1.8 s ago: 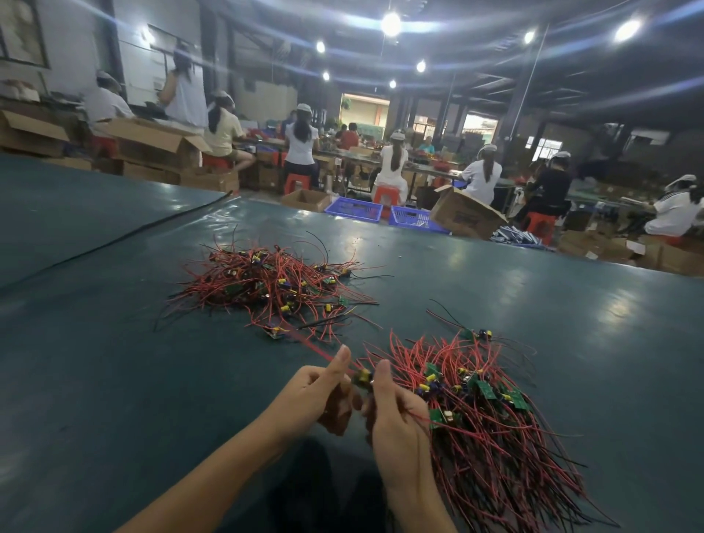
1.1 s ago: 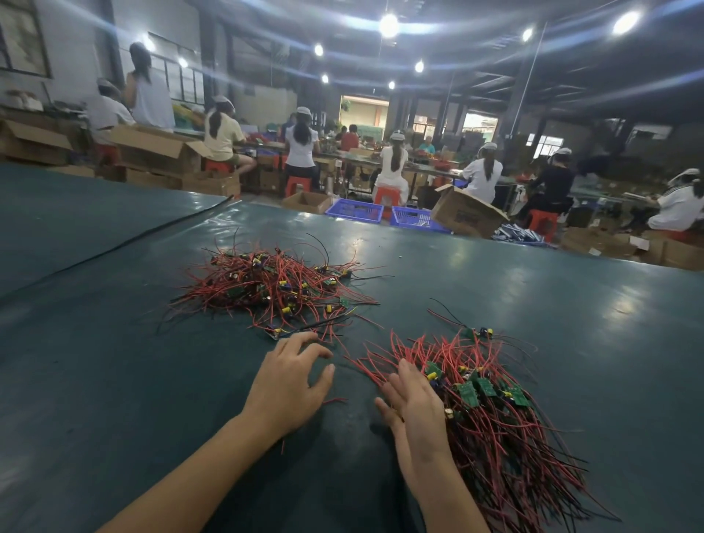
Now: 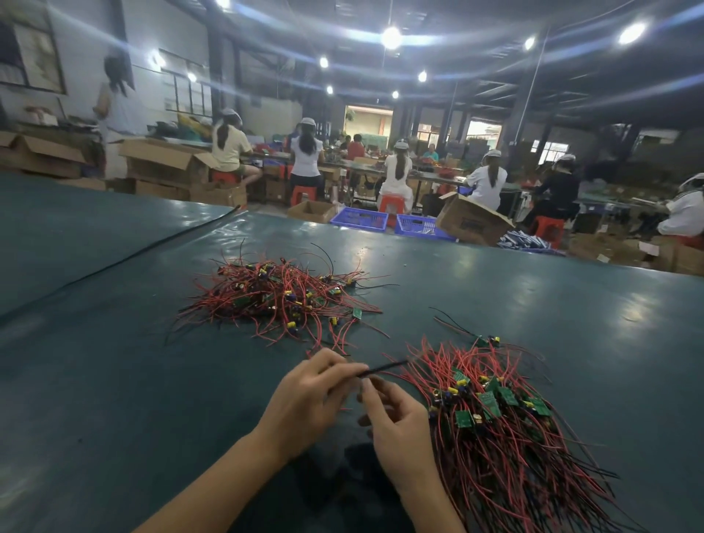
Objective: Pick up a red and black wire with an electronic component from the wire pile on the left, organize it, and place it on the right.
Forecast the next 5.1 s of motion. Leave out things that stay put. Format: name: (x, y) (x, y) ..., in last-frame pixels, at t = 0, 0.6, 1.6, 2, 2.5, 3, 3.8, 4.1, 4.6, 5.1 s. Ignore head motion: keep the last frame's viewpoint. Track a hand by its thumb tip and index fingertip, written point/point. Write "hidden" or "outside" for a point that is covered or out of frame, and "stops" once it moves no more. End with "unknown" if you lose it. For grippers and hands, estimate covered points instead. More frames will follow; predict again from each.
circuit board with red wires and black sleeved cable: (354, 376) (343, 373) (322, 392) (328, 398) (375, 376) (383, 383) (373, 378) (368, 371) (321, 340) (372, 391)
left hand: (356, 377)/(366, 363) (342, 357)/(345, 352) (324, 343)/(339, 359) (327, 349)/(344, 362) (370, 370)/(374, 374) (386, 389)/(381, 390) (380, 385)/(374, 386) (380, 381)/(369, 380) (335, 337)/(346, 343) (378, 394)/(369, 399)
right hand: (362, 383)/(354, 385) (378, 374)/(361, 378) (317, 436)/(309, 398) (317, 430)/(314, 419) (396, 375)/(383, 386) (396, 376)/(383, 380) (385, 373)/(375, 385) (460, 371)/(452, 375) (428, 364)/(393, 370) (378, 378)/(372, 399)

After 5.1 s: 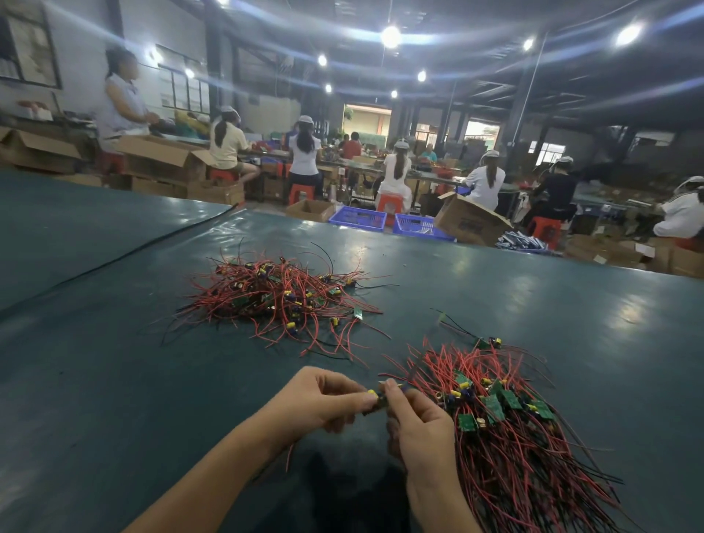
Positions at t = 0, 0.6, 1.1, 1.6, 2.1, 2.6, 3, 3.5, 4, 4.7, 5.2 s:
circuit board with red wires and black sleeved cable: (376, 398) (379, 388) (384, 386) (391, 387) (476, 363) hidden hidden hidden hidden hidden hidden
small circuit board with red and black wires: (290, 326) (290, 326) (290, 326) (290, 326) (290, 326) (290, 326) (290, 326) (304, 326) (378, 408) (376, 385) (386, 404)
left hand: (382, 400)/(372, 404) (378, 373)/(389, 407) (381, 376)/(385, 400) (379, 380)/(391, 400) (340, 356)/(369, 391) (323, 370)/(320, 358) (325, 356)/(324, 341) (315, 339)/(313, 335) (367, 400)/(385, 384) (361, 366)/(377, 398) (379, 383)/(376, 385)
right hand: (382, 383)/(376, 404) (381, 380)/(371, 382) (409, 371)/(402, 382) (407, 372)/(389, 390) (472, 366)/(450, 368) (417, 371)/(410, 371) (402, 377)/(399, 374) (401, 376)/(397, 377) (373, 394)/(370, 386) (409, 378)/(392, 373) (380, 382)/(366, 385)

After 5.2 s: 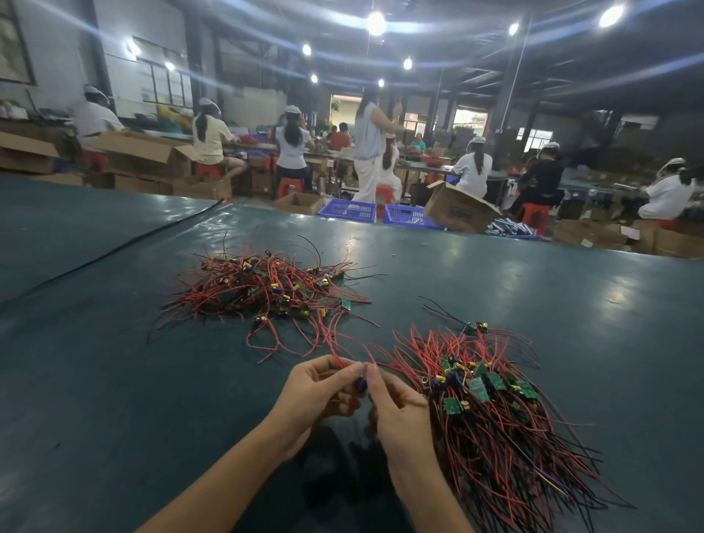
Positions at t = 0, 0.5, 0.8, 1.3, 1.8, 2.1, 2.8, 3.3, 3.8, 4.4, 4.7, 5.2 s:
small circuit board with red and black wires: (361, 384) (364, 380) (359, 382) (364, 381) (362, 376) (356, 372) (347, 376) (363, 362) (356, 383) (344, 372) (341, 367) (369, 376)
left hand: (364, 369)/(362, 371) (365, 373)/(348, 368) (379, 377)/(379, 387) (379, 373)/(372, 396) (379, 371)/(373, 393) (369, 364)/(366, 388) (366, 355)/(370, 389) (381, 383)/(381, 386) (373, 369)/(360, 405) (364, 362)/(351, 392) (362, 352)/(357, 389) (390, 387)/(368, 389)
right hand: (366, 368)/(352, 371) (386, 363)/(385, 378) (380, 366)/(374, 378) (403, 363)/(387, 368) (370, 365)/(355, 377) (441, 360)/(425, 360) (360, 366)/(344, 378) (381, 360)/(369, 371) (440, 358)/(431, 358) (440, 355)/(427, 355) (374, 357)/(353, 388) (381, 358)/(361, 371)

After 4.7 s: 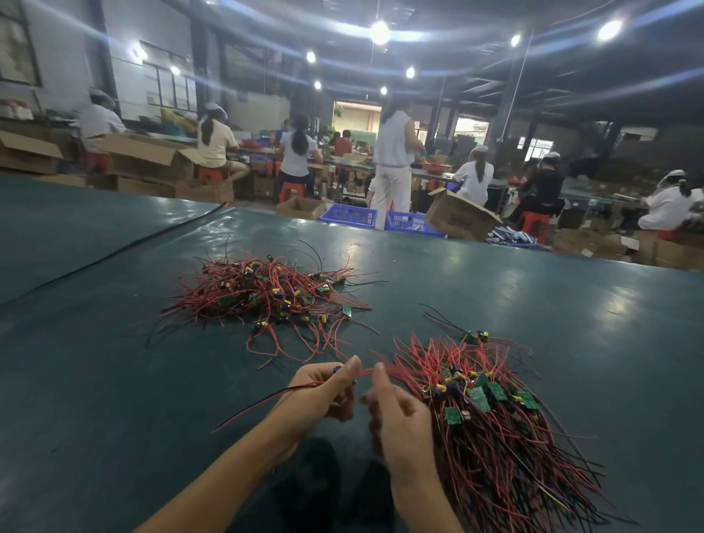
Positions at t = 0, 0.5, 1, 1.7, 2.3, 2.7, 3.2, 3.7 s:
small circuit board with red and black wires: (342, 376) (370, 386) (436, 381) hidden hidden hidden hidden hidden
small circuit board with red and black wires: hidden hidden hidden hidden (297, 323) (311, 327) (351, 386) (357, 392)
left hand: (362, 360)/(357, 398) (390, 396)/(368, 397) (324, 370)/(320, 354) (311, 331)/(308, 304) (298, 314)/(294, 314) (298, 312)/(315, 315) (317, 357)/(336, 362) (359, 390)/(357, 384)
right hand: (374, 365)/(352, 396) (381, 366)/(360, 379) (425, 358)/(415, 393) (373, 393)/(383, 375) (368, 391)/(377, 376) (358, 381)/(347, 395) (358, 386)/(355, 382) (367, 378)/(355, 389)

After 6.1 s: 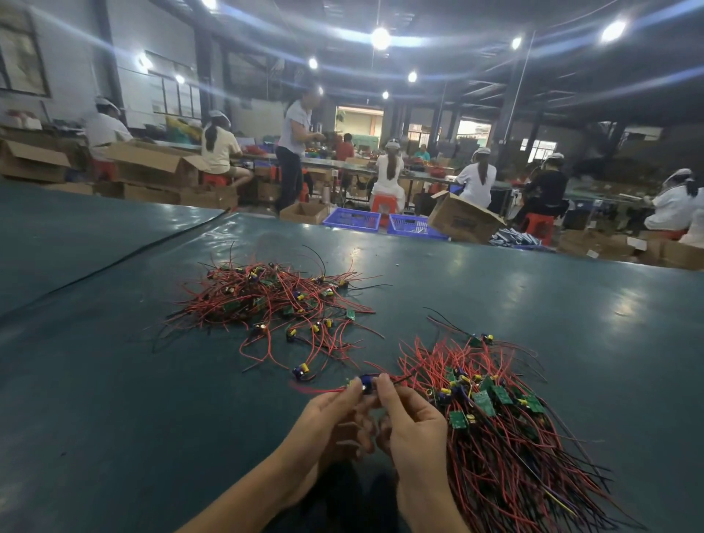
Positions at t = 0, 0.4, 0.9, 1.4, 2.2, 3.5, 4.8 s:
small circuit board with red and black wires: (366, 384) (359, 387) (358, 390) (340, 379) (452, 390) hidden hidden
small circuit board with red and black wires: (260, 329) (260, 329) (260, 329) (260, 329) (260, 329) (350, 398) (364, 412)
left hand: (370, 383)/(378, 419) (364, 375)/(358, 418) (357, 375)/(358, 415) (342, 365)/(329, 409) (292, 378)/(286, 351) (350, 394)/(358, 390) (369, 406)/(375, 405)
right hand: (374, 379)/(365, 391) (411, 372)/(402, 380) (357, 382)/(344, 396) (403, 369)/(386, 395) (440, 375)/(427, 378) (358, 403)/(373, 373) (396, 376)/(381, 366)

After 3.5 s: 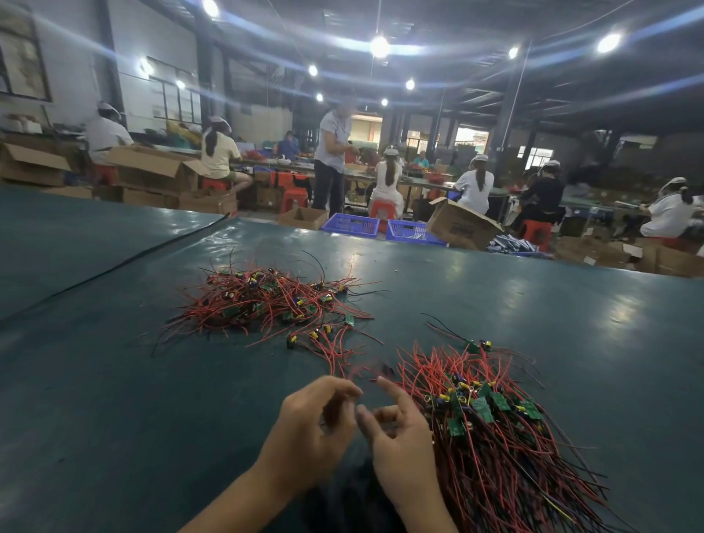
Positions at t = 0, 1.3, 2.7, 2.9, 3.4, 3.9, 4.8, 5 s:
small circuit board with red and black wires: (350, 404) (364, 418) (369, 405) (368, 403) (366, 409) (368, 409) (354, 409) (356, 410)
left hand: (350, 400)/(358, 396) (369, 413)/(375, 411) (366, 412)/(357, 404) (369, 411)/(357, 396) (371, 393)/(376, 421) (378, 404)/(376, 423) (370, 398)/(347, 425) (363, 398)/(349, 426)
right hand: (358, 409)/(373, 379) (396, 383)/(381, 372) (376, 388)/(376, 402) (381, 386)/(383, 405) (368, 391)/(361, 397) (371, 390)/(363, 406) (438, 370)/(415, 365) (442, 379)/(423, 379)

